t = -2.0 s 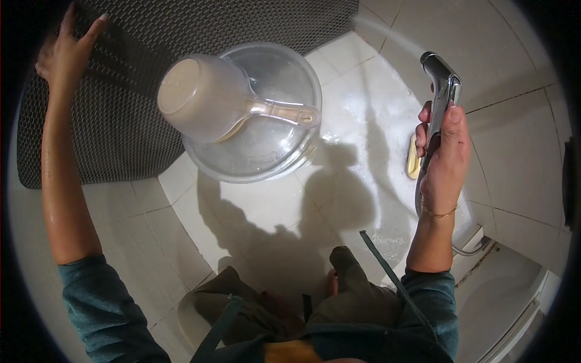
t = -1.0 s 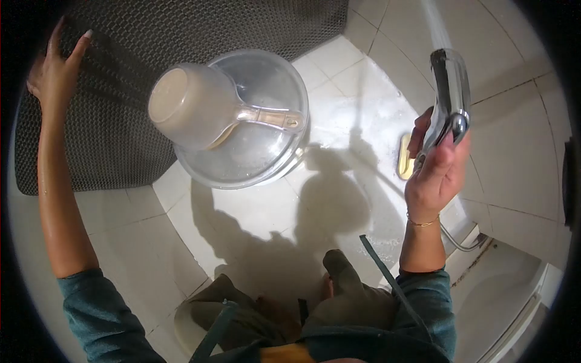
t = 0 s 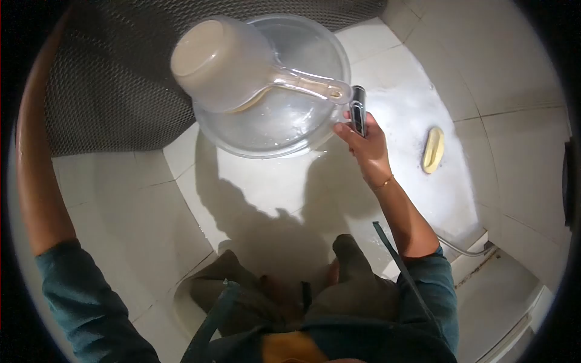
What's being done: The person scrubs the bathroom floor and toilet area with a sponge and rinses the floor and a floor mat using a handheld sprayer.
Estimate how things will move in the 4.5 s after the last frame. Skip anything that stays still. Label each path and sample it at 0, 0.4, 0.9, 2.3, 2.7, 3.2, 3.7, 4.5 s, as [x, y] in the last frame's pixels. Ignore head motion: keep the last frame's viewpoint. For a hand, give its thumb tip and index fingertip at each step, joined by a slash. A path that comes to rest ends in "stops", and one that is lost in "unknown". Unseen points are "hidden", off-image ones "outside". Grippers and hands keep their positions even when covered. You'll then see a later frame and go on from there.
chrome handheld sprayer: [358, 111] [359, 104] [364, 107] [361, 124] [435, 134] hidden outside [322, 359]
dark gray mesh floor mat: [154, 45] [150, 39] [157, 39] [152, 59] [121, 83] stops
right hand: [336, 122]/[347, 119] [336, 116]/[344, 118] [341, 121]/[347, 120] [340, 136]/[350, 134] [434, 146]/[422, 142] unknown

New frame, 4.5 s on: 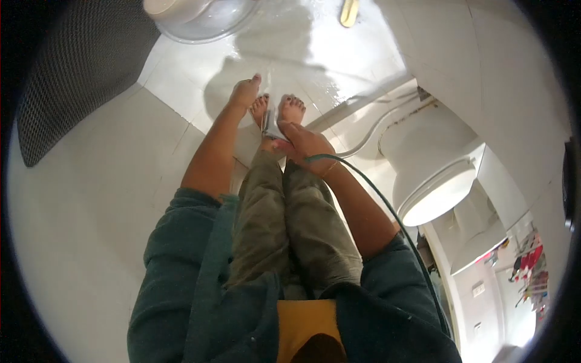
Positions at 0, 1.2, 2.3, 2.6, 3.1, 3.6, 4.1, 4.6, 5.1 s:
chrome handheld sprayer: [272, 126] [370, 116] [432, 98] [428, 109] [410, 117] [346, 136] [327, 160] [329, 158] [335, 152]
left hand: [258, 73]/[258, 91] [262, 80]/[257, 82] [277, 81]/[276, 85] [282, 77]/[281, 80] [278, 76]/[278, 79] [278, 76]/[277, 79] [272, 78]/[273, 80] [273, 77]/[274, 78] [275, 71]/[273, 74]
right hand: [280, 138]/[286, 123] [367, 122]/[374, 117] [434, 106]/[425, 92] [435, 121]/[424, 105] [409, 133]/[403, 116] [346, 150]/[353, 137] [332, 170]/[336, 156] [335, 164]/[339, 153] [337, 159]/[343, 151]

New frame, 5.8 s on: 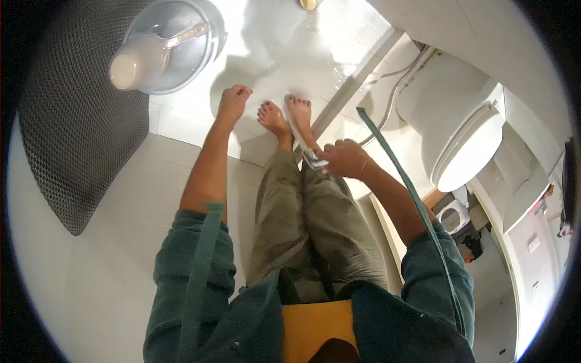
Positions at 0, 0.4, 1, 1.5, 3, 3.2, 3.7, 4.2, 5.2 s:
chrome handheld sprayer: [314, 161] [271, 114] [294, 40] [402, 11] [270, 99] [267, 95] [250, 116] [249, 102] [243, 79]
yellow scrub brush: [309, 4] [309, 4] [309, 4] [309, 4] outside outside [235, 106] [264, 25] outside
left hand: [249, 89]/[251, 89] [231, 96]/[229, 95] [224, 95]/[222, 94] [211, 93]/[213, 94] [262, 105]/[271, 93] [261, 101]/[271, 91] [246, 120]/[255, 107] [243, 108]/[252, 94] [236, 82]/[250, 73]
right hand: [325, 169]/[324, 152] [284, 122]/[280, 101] [301, 57]/[311, 31] [394, 39]/[399, 14] outside outside [238, 102]/[230, 98] [258, 37]/[260, 25] [257, 5]/outside

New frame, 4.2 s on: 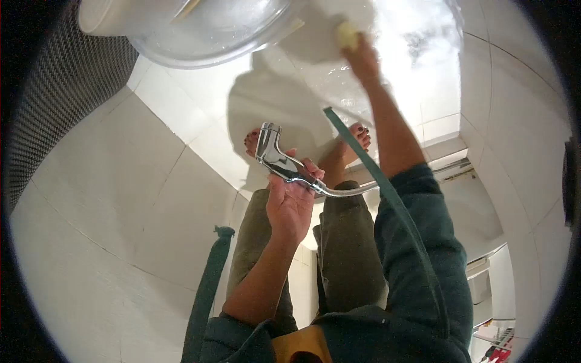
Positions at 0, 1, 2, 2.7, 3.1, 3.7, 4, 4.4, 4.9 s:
chrome handheld sprayer: [281, 163] [297, 126] [236, 167] [211, 160] [217, 158] [205, 160] [194, 163] [201, 164] [219, 162]
yellow scrub brush: [349, 38] [378, 2] [219, 58] [169, 80] [154, 96] [184, 112] [151, 97] [197, 97] [293, 47]
left hand: [268, 171]/[292, 149] [285, 129]/[310, 117] [231, 176]/[248, 158] [198, 169]/[222, 151] [208, 176]/[236, 161] [197, 172]/[218, 157] [194, 171]/[203, 157] [193, 173]/[210, 156] [207, 170]/[230, 149]
right hand: [334, 50]/[345, 36] [364, 10]/[373, 6] [234, 82]/[230, 67] [168, 75]/[163, 61] [158, 92]/[156, 86] [170, 103]/[171, 99] [157, 98]/[156, 89] [207, 93]/[203, 85] [294, 55]/[302, 42]

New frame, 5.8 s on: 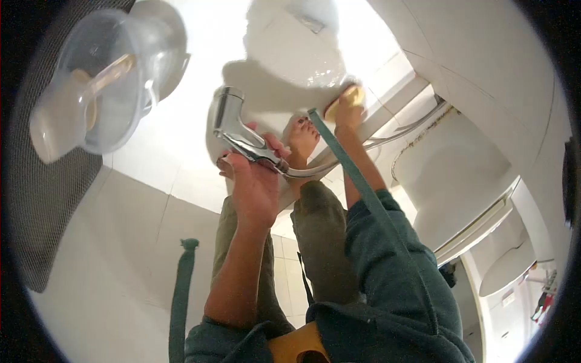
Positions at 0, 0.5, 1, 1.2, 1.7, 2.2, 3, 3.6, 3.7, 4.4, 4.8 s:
chrome handheld sprayer: [241, 136] [274, 125] [275, 110] [272, 111] [243, 97] [253, 88] [215, 78] [290, 37] [310, 23] [472, 109] [460, 162]
yellow scrub brush: [346, 102] [394, 78] outside [373, 47] outside [300, 3] outside outside outside [450, 133] [468, 178]
left hand: [227, 157]/[256, 124] [261, 132]/[285, 116] [260, 115]/[286, 103] [257, 117]/[284, 104] [226, 104]/[261, 89] [230, 95]/[267, 84] [196, 82]/[232, 66] [272, 36]/[306, 37] [292, 19]/[323, 26] [481, 112]/[467, 104] [464, 166]/[452, 159]
right hand: [343, 87]/[352, 92] [384, 65]/[390, 68] outside [357, 48]/[365, 51] [318, 6]/[327, 6] [303, 36]/[317, 27] outside [319, 15]/[333, 13] [323, 20]/[334, 14] [414, 70]/[414, 66] [439, 126]/[445, 127]

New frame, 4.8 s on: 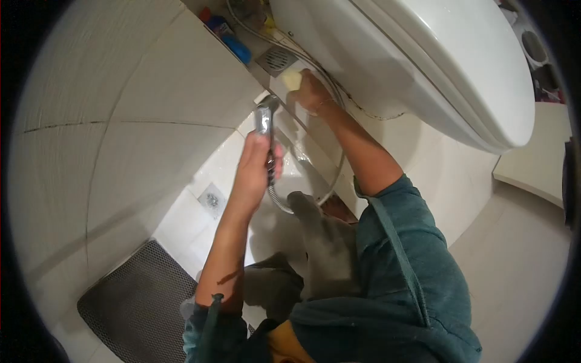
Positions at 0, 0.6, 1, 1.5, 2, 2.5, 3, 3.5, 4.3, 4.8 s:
chrome handheld sprayer: [265, 127] [269, 96] [258, 95] [254, 95] [245, 101] [246, 105] [248, 110] [259, 91] [256, 96] [237, 155]
yellow scrub brush: [295, 83] hidden hidden hidden hidden [264, 61] stops
blue scrubbing sponge: [236, 48] [236, 48] [234, 45] [237, 45] [240, 23] [250, 48] [254, 50] [254, 51] [288, 55] [260, 55]
left hand: [256, 132]/[274, 131] [266, 100]/[279, 102] [256, 102]/[269, 104] [253, 100]/[264, 103] [242, 107]/[255, 110] [245, 113]/[256, 113] [248, 120]/[253, 117] [256, 99]/[266, 102] [258, 109]/[262, 108] [241, 166]/[250, 155]
right hand: [288, 93]/[295, 76] [293, 71]/[293, 57] [235, 58]/[240, 42] [251, 53]/[254, 42] [240, 39]/[247, 30] [260, 61]/[268, 50] [267, 19]/[275, 14] [270, 61]/[270, 46] [297, 72]/[305, 60] [271, 67]/[276, 58]

